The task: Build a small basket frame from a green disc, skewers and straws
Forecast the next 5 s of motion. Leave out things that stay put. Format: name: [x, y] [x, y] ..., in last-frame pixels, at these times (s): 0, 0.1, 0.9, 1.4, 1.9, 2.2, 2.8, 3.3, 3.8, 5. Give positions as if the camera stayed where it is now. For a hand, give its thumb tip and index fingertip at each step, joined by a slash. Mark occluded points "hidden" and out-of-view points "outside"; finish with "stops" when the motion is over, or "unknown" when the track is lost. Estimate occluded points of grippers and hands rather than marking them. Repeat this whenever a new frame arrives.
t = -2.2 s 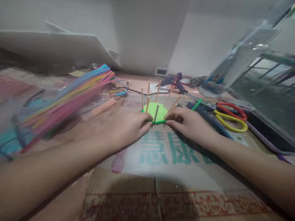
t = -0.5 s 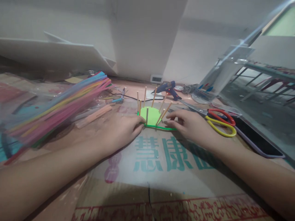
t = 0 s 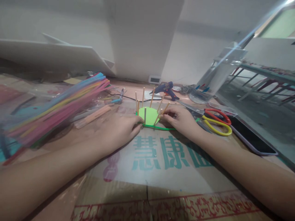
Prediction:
green pipe cleaner: [165, 129] [165, 129] [172, 138] [172, 138] [173, 137] [171, 136] [169, 135] stops
blue hot glue gun: [165, 88] [165, 88] [165, 88] [170, 83] [177, 106] [184, 131] [180, 132] stops
right hand: [162, 115]/[162, 116] [163, 116]/[164, 117] [172, 97]/[172, 90] [168, 92]/[169, 89] unknown

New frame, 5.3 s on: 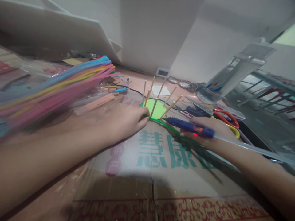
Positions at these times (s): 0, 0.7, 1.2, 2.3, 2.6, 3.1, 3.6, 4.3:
green pipe cleaner: [176, 133] [180, 135] [180, 134] [171, 129] [168, 123] [166, 119] stops
blue hot glue gun: [192, 128] [196, 64] [162, 69] [170, 80] stops
right hand: [180, 135]/[189, 132] [186, 72]/[180, 80] [155, 74]/[155, 78] [172, 134]/[174, 126] [173, 123]/[171, 125] [171, 119]/[168, 121] [171, 115]/[169, 117] [166, 127]/[163, 125]

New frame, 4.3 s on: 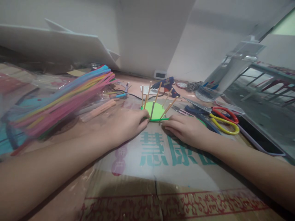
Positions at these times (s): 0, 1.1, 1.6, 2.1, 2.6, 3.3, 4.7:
green pipe cleaner: [165, 120] [160, 129] [162, 120] [161, 119] [159, 121] stops
left hand: [148, 121]/[146, 119] [141, 126]/[145, 124] [142, 126]/[142, 128] [141, 126]/[141, 128] [138, 126]/[141, 124] [138, 126]/[144, 123] [145, 122]/[145, 116]
right hand: [166, 127]/[163, 126] [170, 128]/[166, 133] [170, 116]/[166, 118] [166, 114]/[161, 114] [164, 119]/[162, 120] stops

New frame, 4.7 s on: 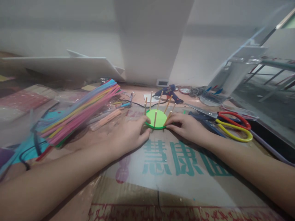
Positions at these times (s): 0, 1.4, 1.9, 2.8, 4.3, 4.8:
left hand: [148, 129]/[148, 124] [151, 127]/[153, 125] [146, 125]/[149, 120] [147, 129]/[144, 129] [151, 134]/[148, 136] [153, 131]/[154, 130]

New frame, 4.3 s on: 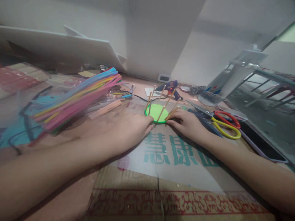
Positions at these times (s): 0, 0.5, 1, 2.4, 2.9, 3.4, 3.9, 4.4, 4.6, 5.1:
left hand: [152, 127]/[148, 128] [153, 125]/[154, 123] [154, 124]/[154, 122] [152, 123]/[148, 121] [150, 122]/[152, 118] [152, 122]/[151, 122] [151, 122]/[154, 118] [152, 121]/[154, 121] [151, 121]/[154, 121] [154, 121]/[155, 119]
right hand: [167, 121]/[165, 120] [167, 123]/[164, 122] [167, 122]/[164, 123] [165, 123]/[165, 122] [167, 124]/[165, 122] [167, 123]/[164, 121] [167, 123]/[165, 122] [166, 123]/[164, 121] [167, 123]/[164, 121] [173, 117]/[174, 117]

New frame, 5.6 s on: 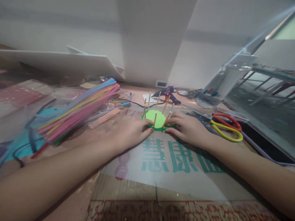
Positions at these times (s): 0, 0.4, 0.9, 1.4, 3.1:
green pipe cleaner: [163, 129] [160, 133] [169, 134] [170, 135] [167, 135]
smartphone in purple case: [265, 145] [265, 145] [265, 145] [265, 145] [223, 128]
left hand: [152, 130]/[153, 125] [145, 126]/[148, 125] [144, 125]/[147, 124] stops
right hand: [167, 129]/[165, 125] [166, 133]/[167, 132] [186, 120]/[182, 114] [189, 115]/[187, 106] [217, 138]/[223, 114]

